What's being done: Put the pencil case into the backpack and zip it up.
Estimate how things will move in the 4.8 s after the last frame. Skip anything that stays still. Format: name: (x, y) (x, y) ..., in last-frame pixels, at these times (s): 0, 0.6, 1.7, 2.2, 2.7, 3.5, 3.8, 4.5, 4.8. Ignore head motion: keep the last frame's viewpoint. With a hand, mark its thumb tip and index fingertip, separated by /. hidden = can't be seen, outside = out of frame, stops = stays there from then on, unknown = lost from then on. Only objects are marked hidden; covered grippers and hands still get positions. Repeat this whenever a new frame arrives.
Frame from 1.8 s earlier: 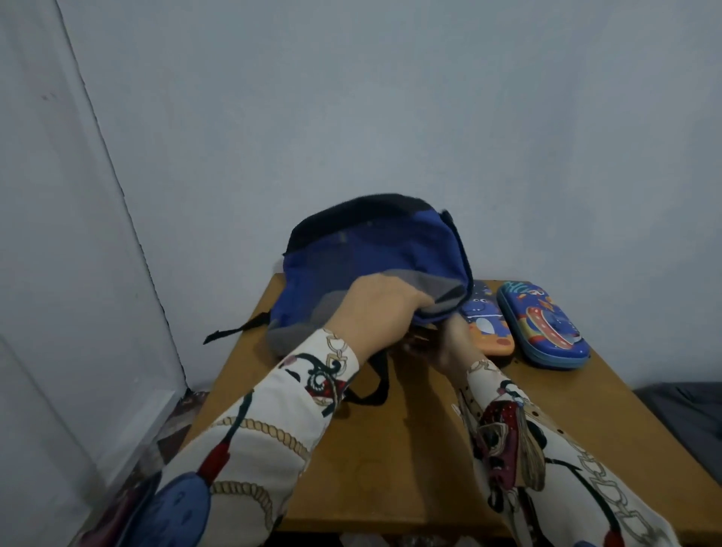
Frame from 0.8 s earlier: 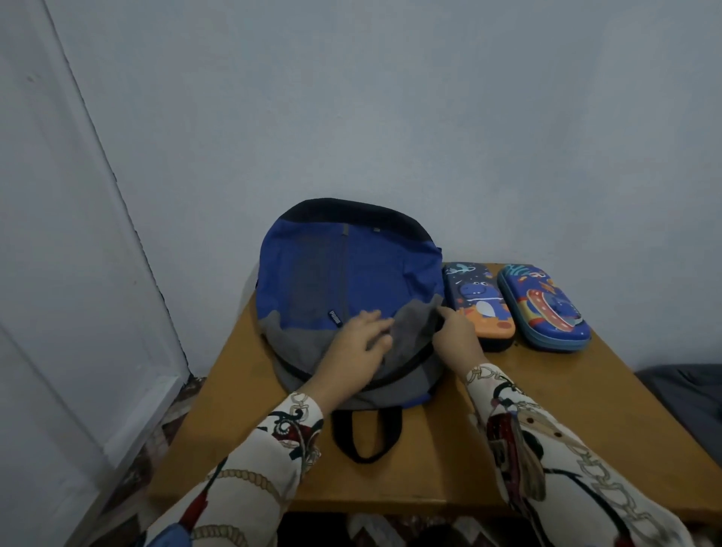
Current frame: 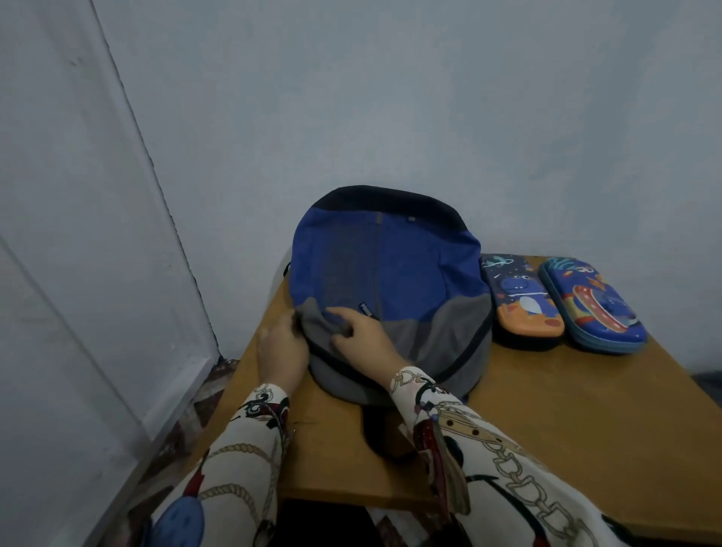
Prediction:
blue, grey and black backpack: (389, 289) (390, 290) (386, 293) (390, 294) (389, 295) (385, 302) (379, 304) stops
left hand: (297, 325)/(304, 317) (327, 356)/(324, 364) (303, 337)/(313, 336) (315, 341)/(318, 330) (311, 339)/(315, 330) (365, 379)/(368, 374) (349, 377)/(352, 391) (347, 353)/(353, 349) (350, 336)/(349, 344)
right hand: (337, 334)/(328, 308) (341, 331)/(336, 314) (315, 364)/(327, 362) (338, 367)/(351, 373) (442, 368)/(453, 373) (471, 368)/(480, 373) (494, 339)/(504, 343) (469, 302)/(470, 288) (402, 365)/(394, 347)

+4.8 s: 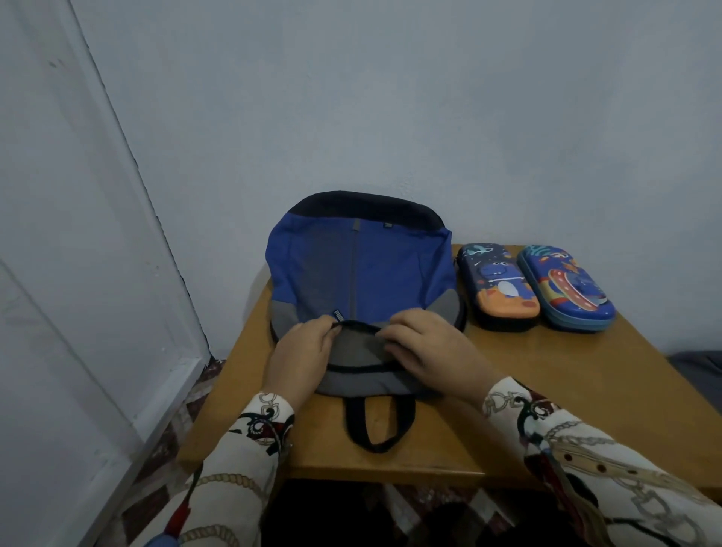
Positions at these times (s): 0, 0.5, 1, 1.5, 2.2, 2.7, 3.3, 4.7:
blue, grey and black backpack: (363, 292) (357, 307) (361, 308) (365, 308) (368, 312) (368, 313) (369, 310) (379, 304)
navy and orange pencil case: (498, 284) (498, 284) (498, 284) (498, 284) (495, 281) (483, 273) (402, 297) (422, 286)
left hand: (336, 324)/(335, 331) (385, 344)/(372, 333) (348, 311)/(341, 303) (346, 334)/(371, 311) (363, 330)/(347, 301) (353, 305)/(341, 320) (336, 226)/(330, 242) (369, 264)/(367, 272)
right hand: (386, 346)/(378, 330) (400, 322)/(401, 328) (385, 354)/(369, 307) (395, 295)/(388, 292) (462, 302)/(509, 275) (469, 298)/(500, 267) (423, 356)/(428, 293) (413, 296)/(428, 282)

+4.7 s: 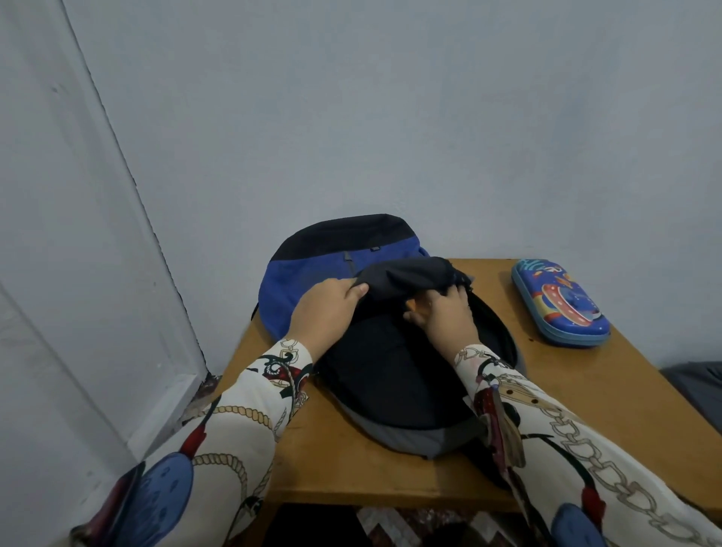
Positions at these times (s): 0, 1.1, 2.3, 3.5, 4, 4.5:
blue, grey and black backpack: (372, 321) (387, 322) (387, 323) (381, 318) stops
navy and orange pencil case: (415, 302) (435, 300) (435, 300) (435, 300) (435, 300) (427, 299)
blue pencil case with teal rim: (561, 301) (559, 301) (537, 284) (365, 304) (368, 317) (399, 321)
left hand: (361, 282)/(360, 290) (369, 324)/(364, 314) (358, 293)/(346, 296) (366, 251)/(353, 259) (360, 260)/(350, 268) (360, 267)/(356, 275)
right hand: (407, 312)/(422, 298) (544, 336)/(543, 301) (516, 313)/(548, 276) (344, 327)/(363, 293) (375, 315)/(392, 309) (428, 316)/(437, 321)

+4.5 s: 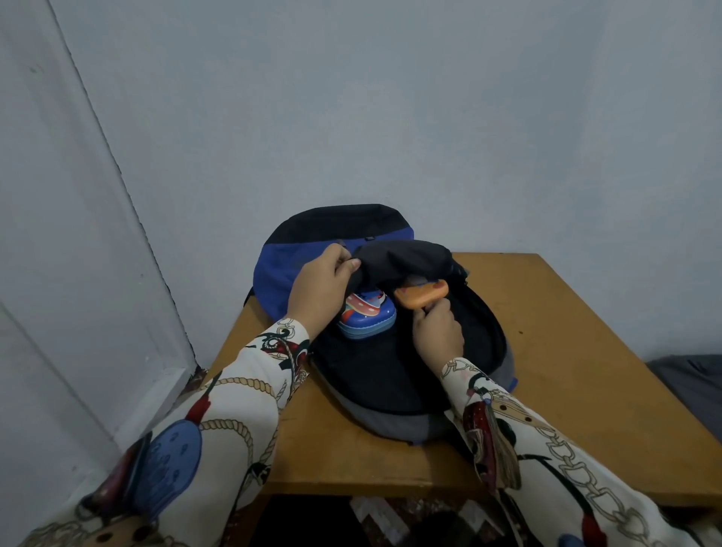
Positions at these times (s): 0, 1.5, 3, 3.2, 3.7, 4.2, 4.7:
blue, grey and black backpack: (372, 312) (373, 311) (391, 308) (405, 304) stops
navy and orange pencil case: (420, 291) (427, 290) (434, 302) (434, 302) hidden hidden hidden
left hand: (353, 258)/(348, 267) (363, 280)/(346, 261) (382, 317)/(378, 273) (373, 309)/(376, 275) (370, 314)/(363, 303) (387, 317)/(381, 377) (402, 330)/(395, 341)
right hand: (420, 308)/(429, 313) (405, 329)/(421, 300) (507, 327)/(516, 312) (507, 340)/(518, 326) (527, 317)/(521, 326) (485, 320)/(490, 320) (480, 303)/(472, 291)

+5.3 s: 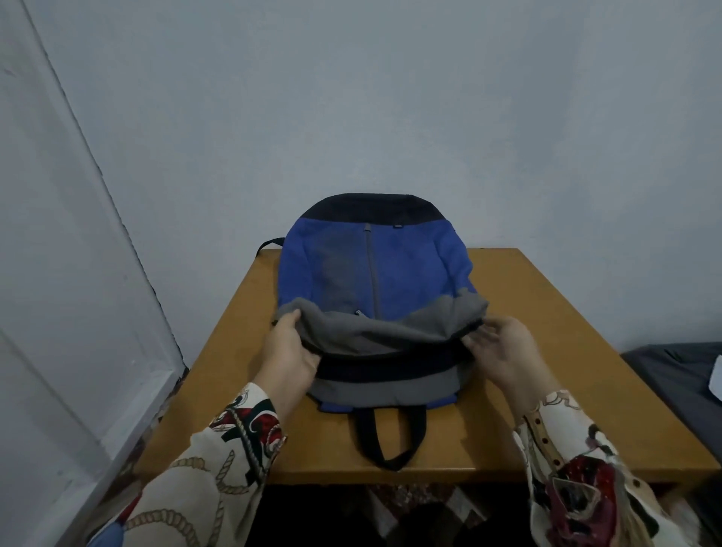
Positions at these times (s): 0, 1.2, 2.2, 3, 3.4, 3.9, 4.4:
left hand: (303, 308)/(306, 313) (397, 343)/(399, 306) (408, 329)/(405, 298) (467, 357)/(449, 364) (428, 355)/(421, 366) (380, 373)/(375, 381) (373, 369)/(364, 375)
right hand: (481, 320)/(473, 314) (494, 330)/(495, 336) (490, 353)/(478, 376) (469, 342)/(481, 363) (484, 335)/(488, 354) (487, 327)/(495, 336) (396, 373)/(400, 369)

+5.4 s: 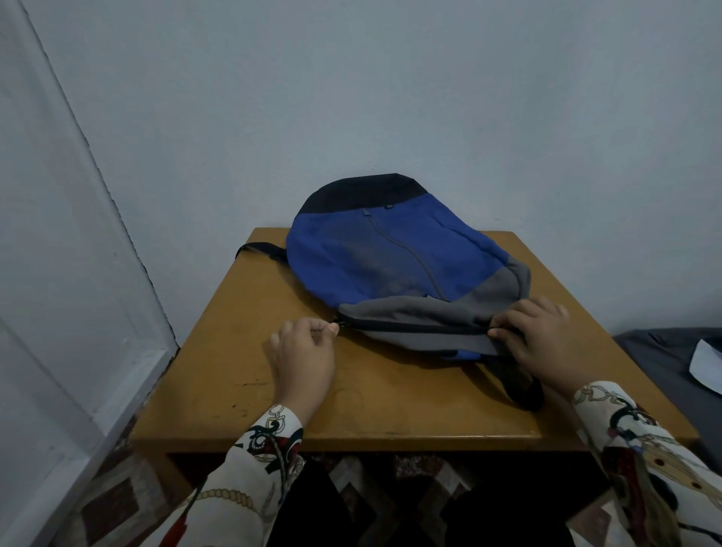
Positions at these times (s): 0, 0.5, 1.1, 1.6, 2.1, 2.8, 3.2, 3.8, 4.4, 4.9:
blue, grey and black backpack: (404, 267) (404, 271) (409, 275) (402, 270) (403, 267) (396, 276) (404, 283) (404, 287) (412, 299) (413, 298)
left hand: (332, 320)/(331, 329) (331, 322)/(329, 329) (304, 298)/(319, 284) (356, 322)/(355, 327) (340, 255)/(343, 253) (378, 279)/(352, 300) (310, 246)/(339, 225) (324, 278)/(321, 276) (267, 302)/(280, 295) (286, 290)/(278, 296)
right hand: (497, 336)/(499, 331) (489, 337)/(496, 337) (397, 361)/(391, 344) (479, 335)/(463, 325) (409, 317)/(418, 301) (456, 292)/(479, 286) (464, 319)/(493, 289) (482, 309)/(508, 295) (539, 302)/(529, 306) (527, 312)/(528, 309)

